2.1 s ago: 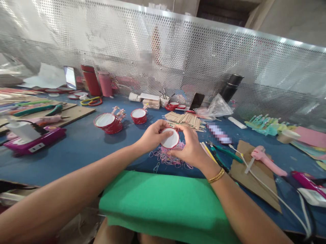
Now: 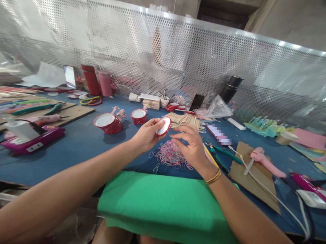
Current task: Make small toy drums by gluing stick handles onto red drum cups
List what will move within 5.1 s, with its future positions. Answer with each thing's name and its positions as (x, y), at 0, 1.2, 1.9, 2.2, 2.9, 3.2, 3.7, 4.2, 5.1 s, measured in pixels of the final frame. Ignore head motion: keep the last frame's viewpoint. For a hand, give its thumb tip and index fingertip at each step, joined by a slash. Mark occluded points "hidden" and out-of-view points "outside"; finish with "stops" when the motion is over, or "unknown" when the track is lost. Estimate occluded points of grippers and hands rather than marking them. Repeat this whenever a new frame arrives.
small red drum with white face: (164, 126) (166, 133) (171, 132) (171, 131) (170, 133) (167, 131) (166, 130) (169, 131) (170, 130)
left hand: (167, 121)/(162, 122) (167, 130)/(166, 131) (176, 142)/(174, 135) (172, 135)/(173, 137) (173, 137)/(172, 139) (169, 135)/(170, 137) (169, 134)/(169, 136) (166, 133)/(168, 130) (169, 129)/(168, 129)
right hand: (172, 138)/(170, 138) (172, 150)/(170, 151) (178, 137)/(177, 137) (178, 137)/(177, 138) (179, 139)/(178, 141) (181, 138)/(181, 140) (171, 148)/(170, 150) (169, 148)/(178, 127) (178, 138)/(180, 132)

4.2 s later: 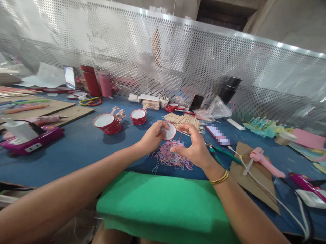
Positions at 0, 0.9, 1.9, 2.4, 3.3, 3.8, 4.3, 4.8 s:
small red drum with white face: (169, 131) (169, 130) (175, 143) (175, 143) (175, 142) (174, 137) (169, 133) (168, 131)
left hand: (166, 133)/(167, 130) (168, 130)/(167, 129) (176, 140)/(176, 139) (175, 139)/(175, 138) (176, 138)/(175, 138) (176, 134)/(175, 133) (169, 130)/(171, 127) (165, 129)/(168, 133)
right hand: (168, 148)/(177, 128) (177, 138)/(180, 133) (166, 160)/(173, 131) (167, 158)/(173, 131) (168, 155)/(173, 131) (179, 136)/(181, 134) (186, 140)/(183, 141) (183, 141)/(181, 142)

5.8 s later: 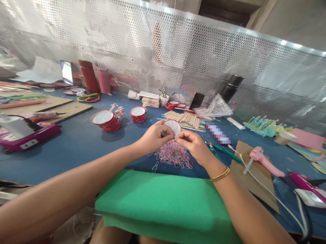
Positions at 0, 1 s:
left hand: (172, 137)/(172, 140) (168, 130)/(166, 116)
right hand: (175, 140)/(177, 143) (170, 147)/(182, 120)

